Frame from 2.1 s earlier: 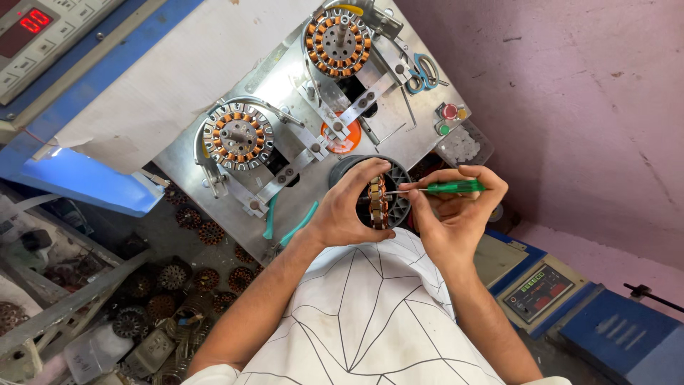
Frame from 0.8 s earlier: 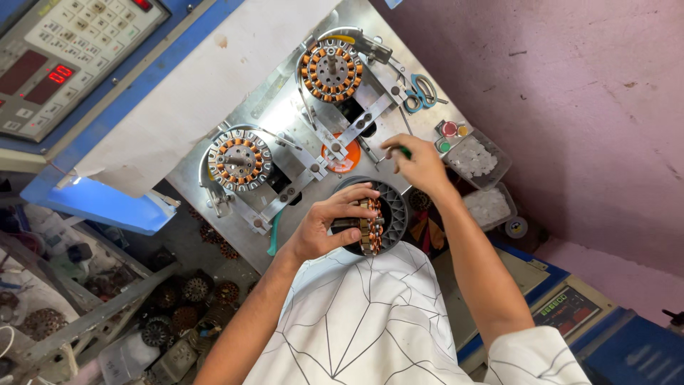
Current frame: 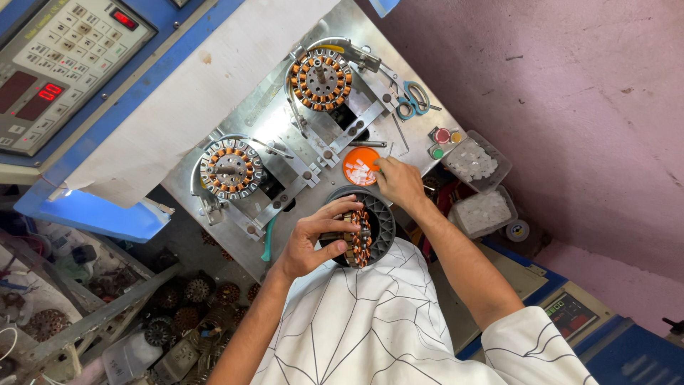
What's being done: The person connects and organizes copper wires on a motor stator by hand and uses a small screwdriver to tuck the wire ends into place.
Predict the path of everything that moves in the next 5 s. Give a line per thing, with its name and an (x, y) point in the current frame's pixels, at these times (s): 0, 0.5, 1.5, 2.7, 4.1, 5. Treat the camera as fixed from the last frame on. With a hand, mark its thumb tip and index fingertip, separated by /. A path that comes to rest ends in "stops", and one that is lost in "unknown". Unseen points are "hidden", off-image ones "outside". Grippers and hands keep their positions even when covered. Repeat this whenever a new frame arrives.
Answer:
copper-wound motor stator: (357, 235) (360, 247) (351, 255) (352, 260) (332, 275) (351, 271)
green-handled screwdriver: (388, 156) (387, 175) (402, 306) (378, 288) (387, 241) (401, 294)
small white insulation piece: hidden hidden (363, 291) (362, 261) (360, 260) hidden
left hand: (347, 248)/(357, 230) (353, 233)/(352, 219) (354, 302)/(357, 292) (354, 261)/(362, 246) (342, 278)/(352, 247) (351, 264)/(367, 239)
right hand: (375, 173)/(376, 164) (377, 175)/(381, 169) (373, 290)/(374, 281) (364, 265)/(367, 265) (363, 258)/(364, 252) (383, 278)/(418, 301)

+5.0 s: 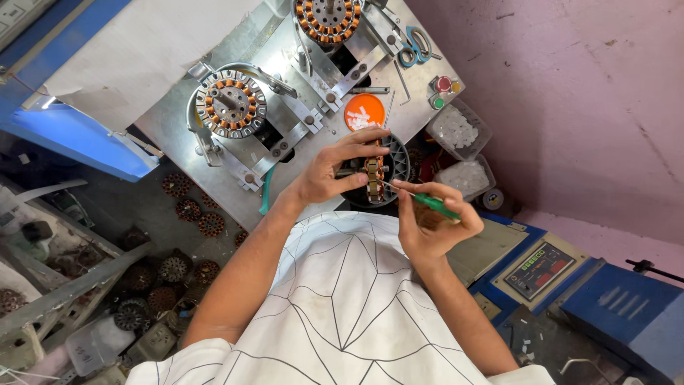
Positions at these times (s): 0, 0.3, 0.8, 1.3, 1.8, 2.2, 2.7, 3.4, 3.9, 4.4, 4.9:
copper-wound motor stator: (375, 174) (377, 178) (378, 177) (384, 169) (394, 166) (403, 169) (389, 176) (389, 176) (363, 169) (364, 184) (363, 181)
green-handled screwdriver: (424, 200) (406, 187) (427, 158) (433, 163) hidden hidden hidden (419, 222) (411, 222) (405, 215) (400, 209)
small white insulation piece: hidden hidden hidden hidden hidden hidden (405, 157) (380, 204) (378, 194) (382, 188) (377, 184)
left hand: (366, 182)/(385, 153) (369, 186)/(381, 162) (369, 175)/(380, 160) (373, 174)/(385, 156) (368, 175)/(382, 159) (374, 164)/(386, 144) (403, 161)/(403, 149) (374, 211)/(375, 201) (369, 197)/(370, 182) (365, 194)/(378, 172) (366, 187)/(379, 169)
right hand: (402, 190)/(444, 199) (392, 182)/(410, 186) (403, 160)/(441, 135) (417, 162)/(452, 155) (372, 121)/(365, 114) (379, 117)/(378, 106) (410, 166)/(415, 153) (387, 210)/(389, 204) (383, 199)/(387, 190) (386, 192)/(391, 188) (378, 196)/(380, 187)

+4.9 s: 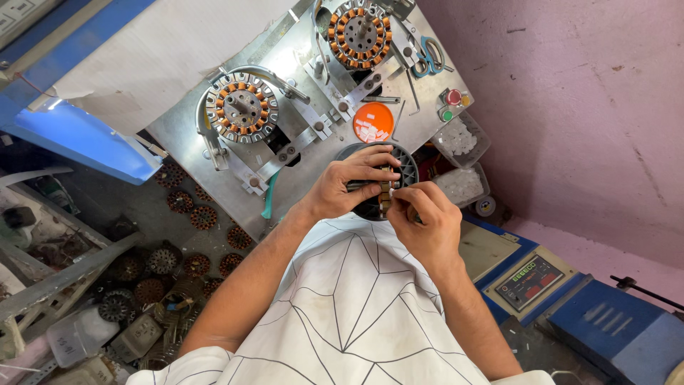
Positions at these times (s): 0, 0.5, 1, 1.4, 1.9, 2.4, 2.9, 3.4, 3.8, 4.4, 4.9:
copper-wound motor stator: (385, 190) (387, 186) (393, 176) (397, 172) (390, 183) (396, 178) (403, 178) (397, 194) (389, 193) (388, 183) (390, 176)
green-handled screwdriver: (414, 216) (434, 192) hidden hidden hidden (431, 179) (447, 169) (443, 217) (411, 233) (410, 210) (427, 198)
left hand: (380, 192)/(395, 176) (379, 193)/(394, 172) (379, 213)/(394, 170) (378, 215)/(393, 162) (378, 197)/(392, 160) (396, 226)/(394, 138) (401, 222)/(391, 141) (381, 194)/(399, 167) (381, 193)/(393, 175) (381, 191)/(393, 171) (382, 188)/(394, 168)
right hand: (392, 202)/(395, 194) (399, 198)/(397, 190) (390, 194)/(391, 189) (385, 195)/(386, 189) (390, 193)/(395, 182) (444, 171)/(453, 159) (435, 172)/(478, 154) (418, 209)/(471, 210) (397, 219)/(414, 237) (400, 206)/(417, 215) (413, 196)/(444, 211)

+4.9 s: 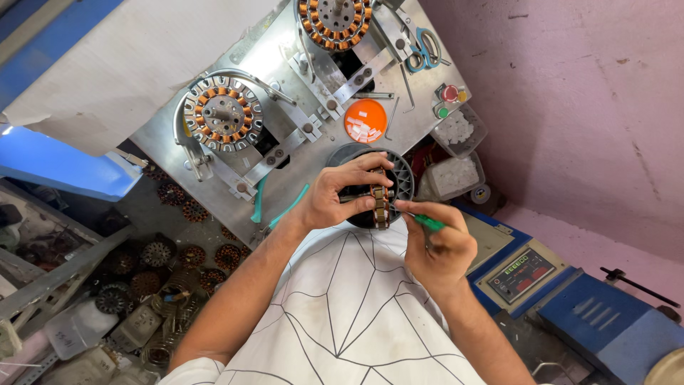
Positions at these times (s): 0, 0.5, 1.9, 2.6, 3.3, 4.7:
copper-wound motor stator: (381, 201) (385, 198) (398, 219) (398, 219) (398, 219) (376, 211)
green-handled screwdriver: (419, 218) (434, 185) hidden (440, 190) (415, 247) (413, 237)
small white insulation piece: hidden hidden hidden (413, 180) hidden (386, 211)
left hand: (373, 204)/(386, 184) (376, 195)/(388, 179) (363, 179)/(371, 163) (410, 184)/(411, 175) (382, 234)/(383, 230) (388, 229)/(387, 179)
right hand: (405, 214)/(435, 234) (412, 189)/(455, 167) (373, 127)/(373, 121) (422, 186)/(424, 178) (399, 236)/(400, 235) (391, 215)/(396, 212)

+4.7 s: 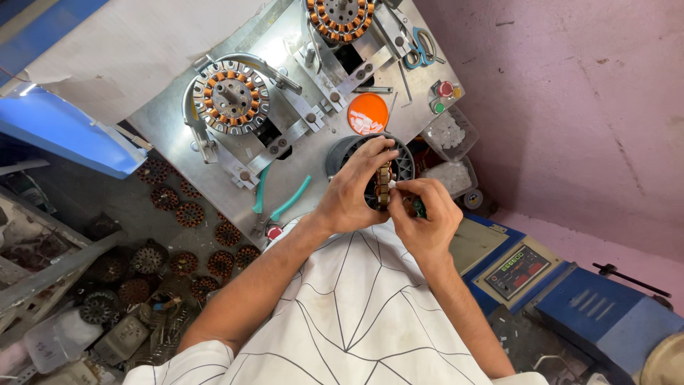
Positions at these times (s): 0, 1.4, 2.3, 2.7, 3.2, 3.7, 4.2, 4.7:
green-handled screwdriver: (419, 209) (422, 177) (419, 176) (420, 176) (421, 187) (444, 190) (446, 201) (441, 215)
left hand: (392, 206)/(394, 151) (375, 198)/(390, 171) (378, 201)/(392, 171) (384, 217)/(396, 166) (381, 212)/(394, 167) (389, 223)/(394, 142) (395, 214)/(384, 135) (386, 192)/(405, 154)
right hand: (397, 189)/(402, 184) (391, 190)/(393, 182) (393, 191)/(395, 186) (393, 190)/(396, 185) (391, 196)/(394, 188) (464, 177)/(469, 172) (433, 197)/(477, 193) (419, 206)/(469, 215)

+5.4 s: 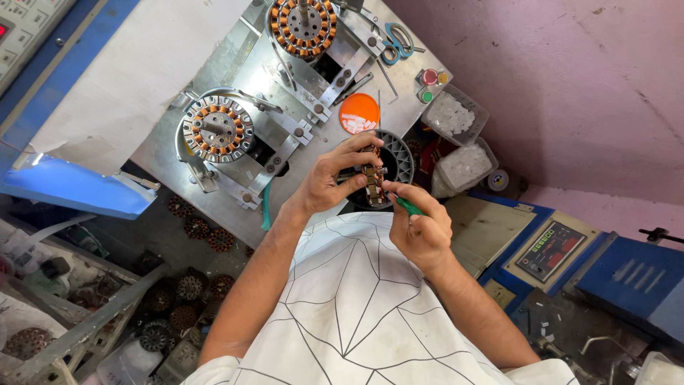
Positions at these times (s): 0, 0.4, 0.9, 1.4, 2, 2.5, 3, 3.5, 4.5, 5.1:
copper-wound motor stator: (374, 179) (372, 177) (375, 184) (374, 189) (360, 195) (370, 187) (370, 184) (370, 184) (370, 184) (363, 199)
green-handled screwdriver: (406, 205) (431, 175) (405, 152) (387, 110) hidden hidden (383, 113) (424, 153) (420, 199) (422, 185)
small white insulation piece: hidden hidden hidden hidden hidden hidden hidden (387, 140) (382, 184) (380, 173)
left hand: (369, 182)/(377, 164) (364, 178)/(377, 159) (367, 179)/(377, 165) (393, 213)/(389, 145) (390, 221)/(379, 149) (373, 150)/(364, 132) (376, 144)/(371, 134) (388, 148)/(382, 137) (376, 190)/(374, 181) (369, 184)/(365, 158)
right hand: (393, 192)/(422, 211) (411, 171)/(447, 164) (398, 165)/(410, 140) (391, 104)/(380, 98) (371, 121)/(369, 115) (371, 122)/(372, 115) (372, 115)/(373, 108) (398, 146)/(399, 135) (387, 194)/(390, 182) (385, 179)/(390, 169)

